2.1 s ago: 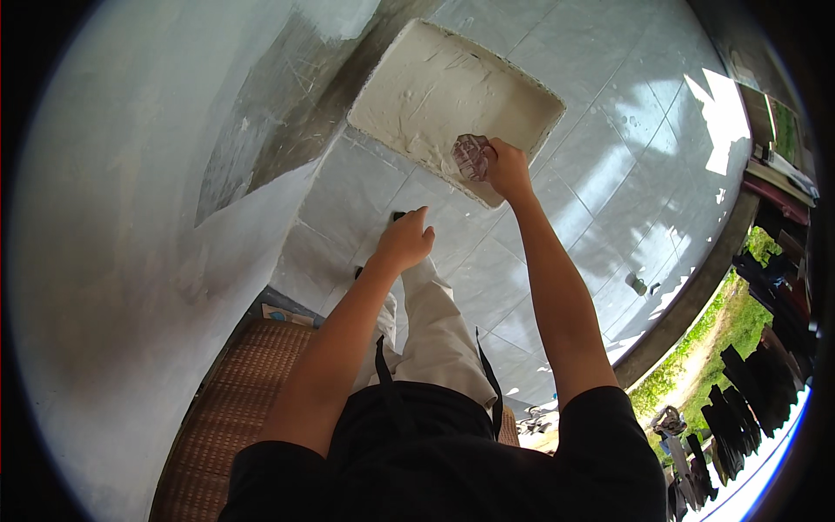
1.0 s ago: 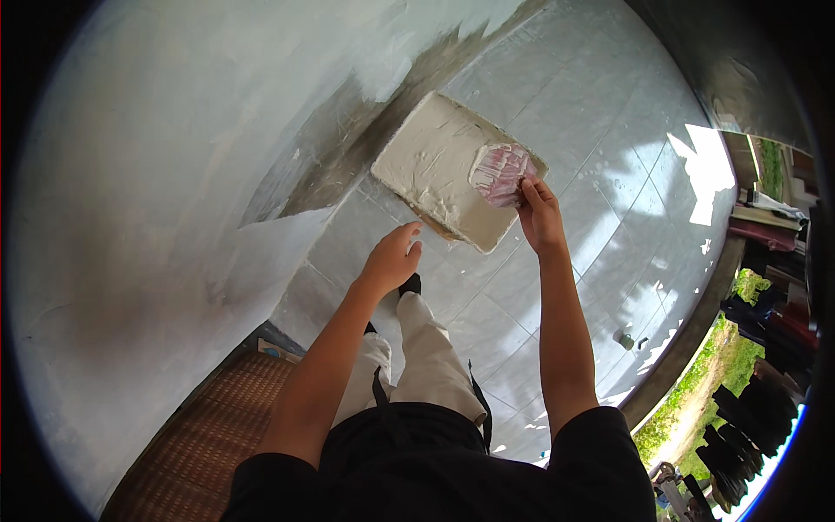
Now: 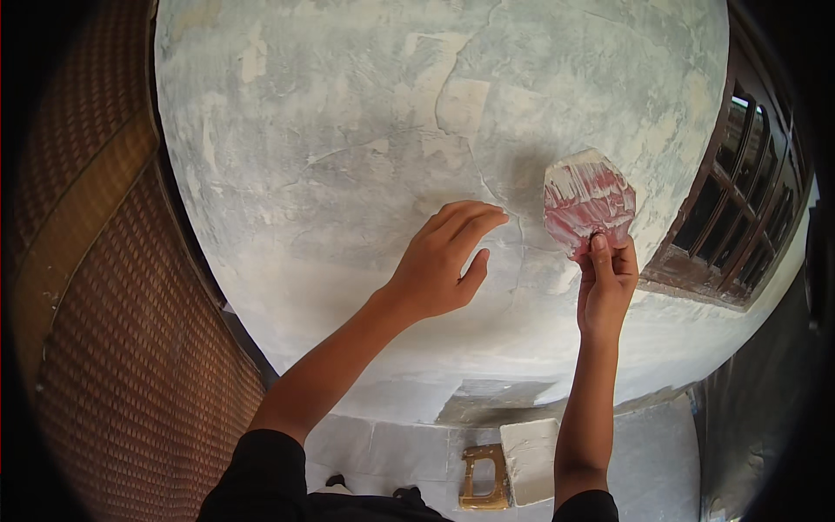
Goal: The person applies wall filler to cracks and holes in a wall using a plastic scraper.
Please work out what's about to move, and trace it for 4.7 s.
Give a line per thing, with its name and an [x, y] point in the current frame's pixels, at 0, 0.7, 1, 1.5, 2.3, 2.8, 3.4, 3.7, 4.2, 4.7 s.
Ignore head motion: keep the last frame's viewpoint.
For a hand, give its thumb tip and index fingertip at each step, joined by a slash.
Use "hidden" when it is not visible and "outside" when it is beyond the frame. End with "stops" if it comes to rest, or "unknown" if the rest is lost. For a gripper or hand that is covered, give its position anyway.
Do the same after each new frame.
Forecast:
pink plastic scraper: [588, 204] [236, 14] [219, 29] [238, 19] [225, 10] outside outside outside outside outside
left hand: [477, 251]/[504, 218] [246, 115]/[229, 77] [260, 122]/[239, 82] stops
right hand: [598, 237]/[596, 235] [261, 46]/[254, 41] [239, 50]/[229, 48] [252, 48]/[242, 45] [253, 20]/[235, 11] outside outside outside outside outside

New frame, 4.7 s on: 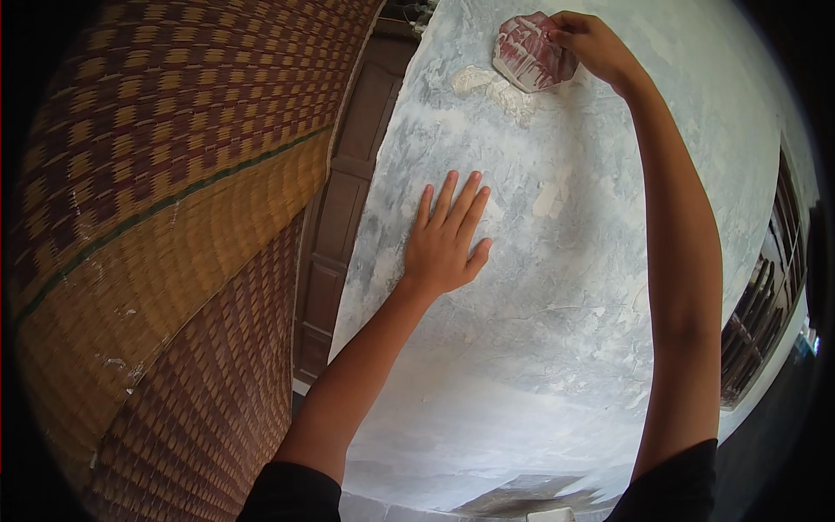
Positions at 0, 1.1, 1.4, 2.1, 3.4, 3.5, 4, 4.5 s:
pink plastic scraper: [534, 52] [511, 56] [529, 55] [520, 60] [551, 49] [547, 48] [530, 75] [540, 68]
right hand: [551, 33]/[545, 32] [525, 27]/[516, 26] [541, 35]/[533, 32] [538, 37]/[530, 33] [563, 29]/[555, 23] [566, 31]/[556, 27] [552, 51]/[545, 47] [559, 44]/[555, 43]

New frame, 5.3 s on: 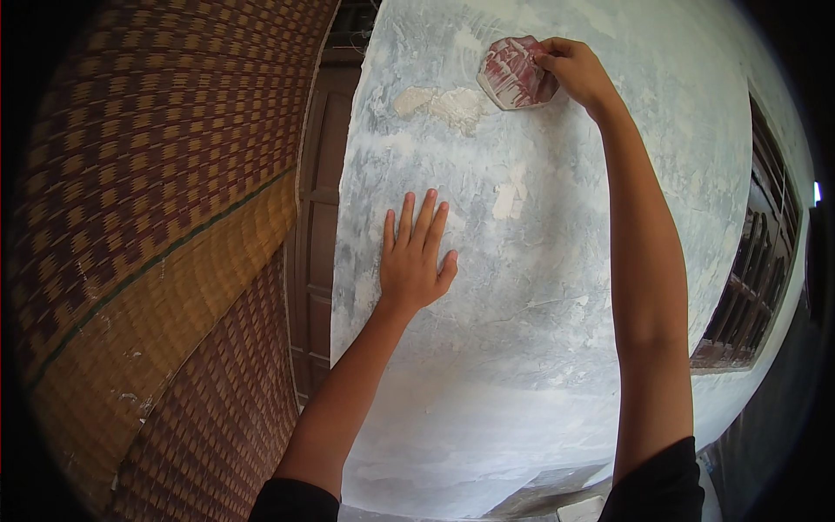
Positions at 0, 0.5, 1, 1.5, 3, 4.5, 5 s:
pink plastic scraper: [518, 73] [508, 88] [491, 93] [617, 311] outside outside [645, 435]
left hand: [449, 253]/[442, 204] [447, 252]/[441, 204] [441, 250]/[438, 204] [536, 397]/[548, 389] outside outside [602, 470]/[605, 465]
right hand: [534, 58]/[529, 60] [533, 73]/[529, 75] [523, 82]/[520, 78] [641, 311]/[634, 308] outside outside [649, 444]/[652, 441]

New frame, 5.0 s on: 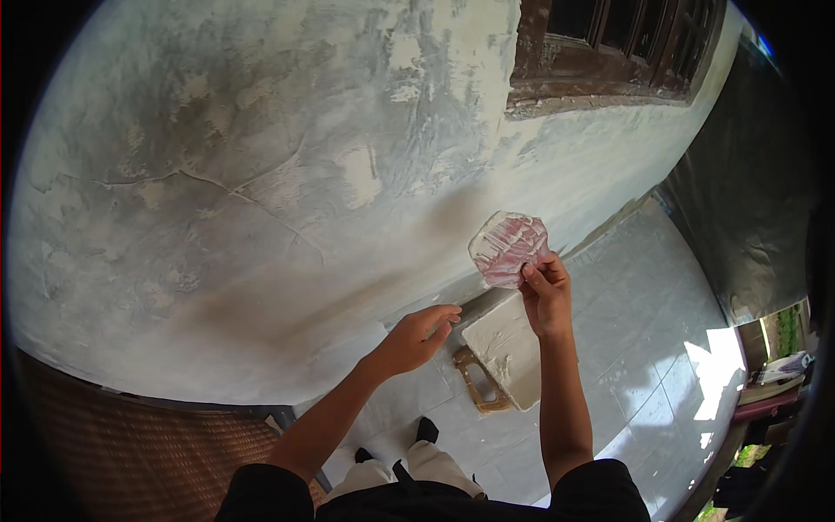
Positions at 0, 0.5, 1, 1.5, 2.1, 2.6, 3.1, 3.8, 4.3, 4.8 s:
pink plastic scraper: [509, 249] [52, 130] hidden hidden hidden hidden hidden hidden hidden hidden
left hand: [448, 327]/[457, 311] [145, 310]/[145, 287] unknown
right hand: [524, 266]/[529, 259] [67, 164]/[76, 149] unknown

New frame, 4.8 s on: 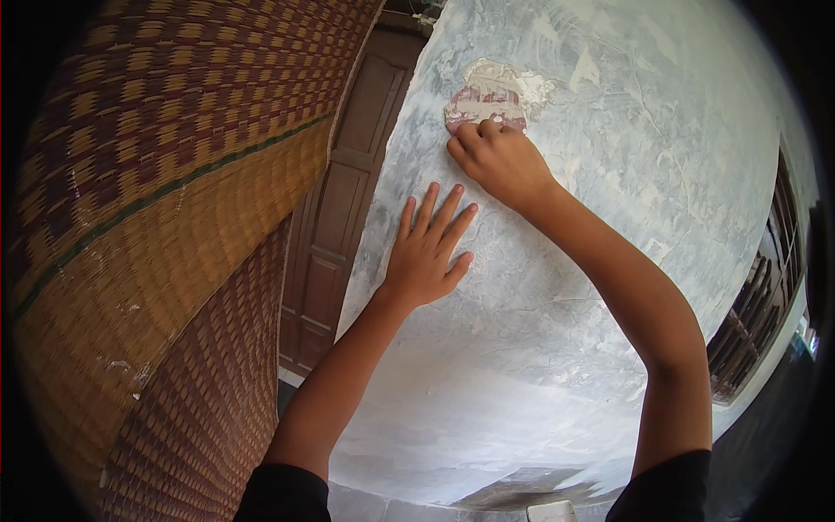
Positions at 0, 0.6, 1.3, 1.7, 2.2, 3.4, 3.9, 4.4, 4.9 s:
pink plastic scraper: [484, 112] [531, 54] [562, 87] [569, 83] [569, 77] [555, 72] [525, 63] [519, 51] [520, 32]
right hand: [472, 156]/[473, 150] [563, 53]/[561, 42] [587, 82]/[579, 79] [592, 78]/[586, 77] [592, 70]/[586, 71] [579, 62]/[570, 62] [547, 48]/[541, 45] [538, 33]/[530, 24] [529, 15]/[523, 6]

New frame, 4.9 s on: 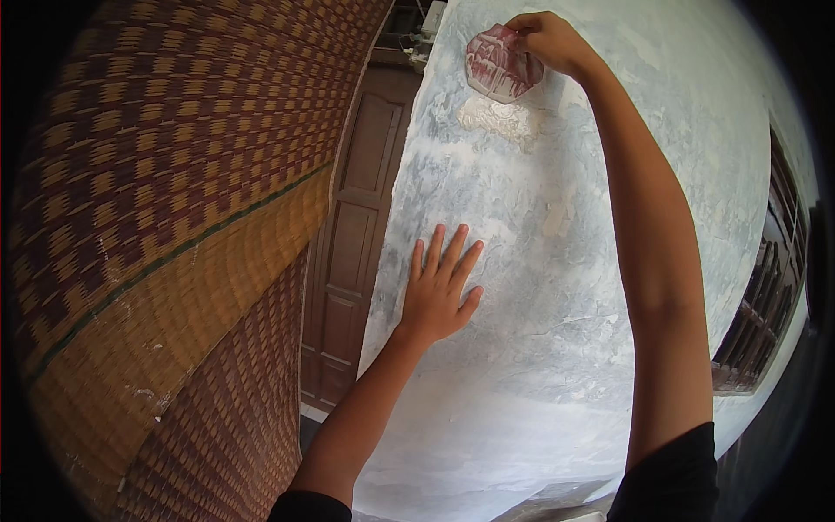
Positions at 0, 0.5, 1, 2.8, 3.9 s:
pink plastic scraper: [504, 63] [488, 78] [527, 88] [540, 88] [525, 70]
right hand: [511, 44]/[503, 36] [500, 54]/[490, 47] [536, 65]/[527, 56] [555, 67]/[548, 61] [538, 52]/[529, 44]

